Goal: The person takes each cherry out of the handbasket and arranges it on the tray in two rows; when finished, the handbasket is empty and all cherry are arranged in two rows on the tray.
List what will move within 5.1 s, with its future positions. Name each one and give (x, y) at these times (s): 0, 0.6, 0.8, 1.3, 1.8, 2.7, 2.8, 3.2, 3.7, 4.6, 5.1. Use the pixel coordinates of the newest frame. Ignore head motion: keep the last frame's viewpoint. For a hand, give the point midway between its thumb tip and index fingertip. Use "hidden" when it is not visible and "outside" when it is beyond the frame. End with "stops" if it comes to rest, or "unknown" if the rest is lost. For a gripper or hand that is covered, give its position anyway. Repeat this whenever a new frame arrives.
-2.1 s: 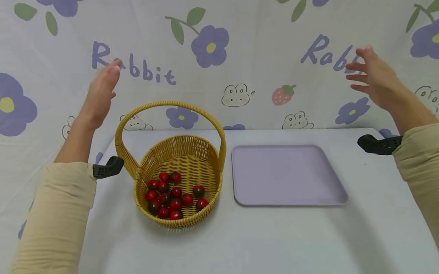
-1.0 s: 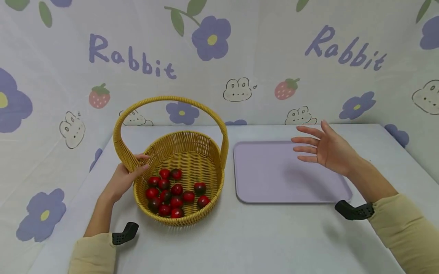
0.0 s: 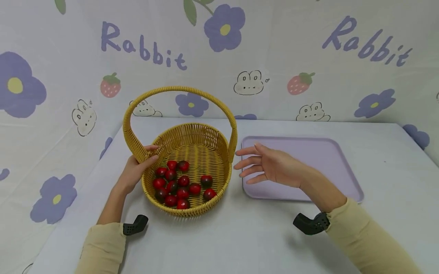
red cherry: (206, 180) (206, 180) (206, 180) (206, 180) (206, 180) (203, 183) (201, 183) (197, 182) (195, 183) (195, 179) (198, 166)
right hand: (245, 149) (216, 146) (209, 145) (203, 145) (202, 152) (202, 170) (203, 172) (202, 178) (199, 180) (200, 177) (201, 165)

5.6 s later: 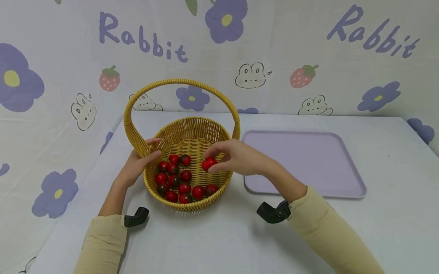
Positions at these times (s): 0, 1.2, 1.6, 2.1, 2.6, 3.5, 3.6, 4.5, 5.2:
red cherry: (209, 164) (260, 145) (262, 139) (260, 141) stops
right hand: (212, 162) (260, 143) (262, 137) (259, 140) (258, 141) (258, 141) (258, 141) (265, 135) (281, 127)

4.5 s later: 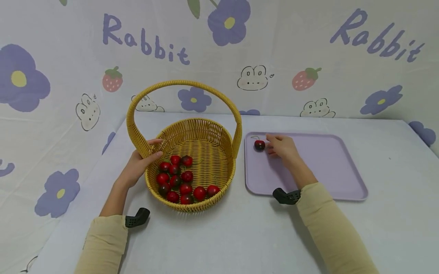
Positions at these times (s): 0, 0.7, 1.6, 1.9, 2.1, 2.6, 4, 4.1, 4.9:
red cherry: (213, 191) (213, 191) (213, 191) (213, 191) (213, 191) (213, 191) hidden hidden (205, 165)
right hand: (267, 137) (282, 130) (227, 156) (211, 159) (207, 160) (203, 172) (202, 187) (202, 184) (207, 167)

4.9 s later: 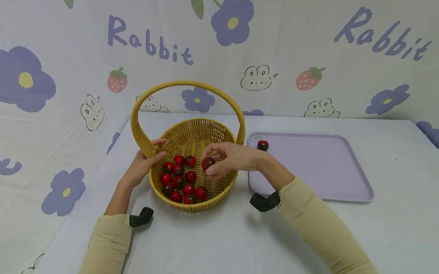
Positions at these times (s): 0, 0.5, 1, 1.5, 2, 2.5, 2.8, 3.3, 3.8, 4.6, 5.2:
red cherry: (209, 164) (210, 157) (228, 154) (256, 147) (272, 139) (278, 141) (278, 143) (275, 146) stops
right hand: (211, 166) (212, 156) (228, 153) (255, 145) (272, 135) (277, 137) (277, 139) (273, 142) (273, 141) stops

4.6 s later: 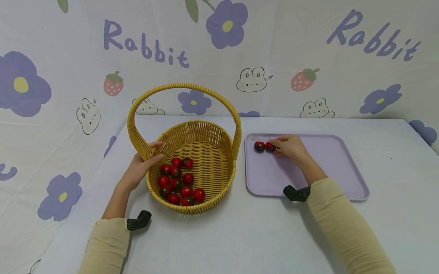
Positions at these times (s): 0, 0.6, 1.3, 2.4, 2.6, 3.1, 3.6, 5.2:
right hand: (270, 142) (272, 141) (272, 141) (271, 141) (271, 141) (277, 133) (274, 138) (219, 165)

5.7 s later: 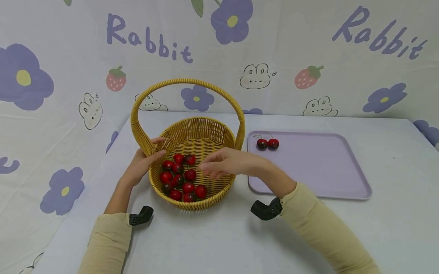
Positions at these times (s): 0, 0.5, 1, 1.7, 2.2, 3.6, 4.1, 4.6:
red cherry: (201, 191) (201, 191) (201, 191) (201, 194) (204, 186) (211, 163) (235, 160) (266, 148)
right hand: (207, 166) (202, 171) (201, 179) (204, 191) (207, 183) (213, 161) (237, 159) (265, 147)

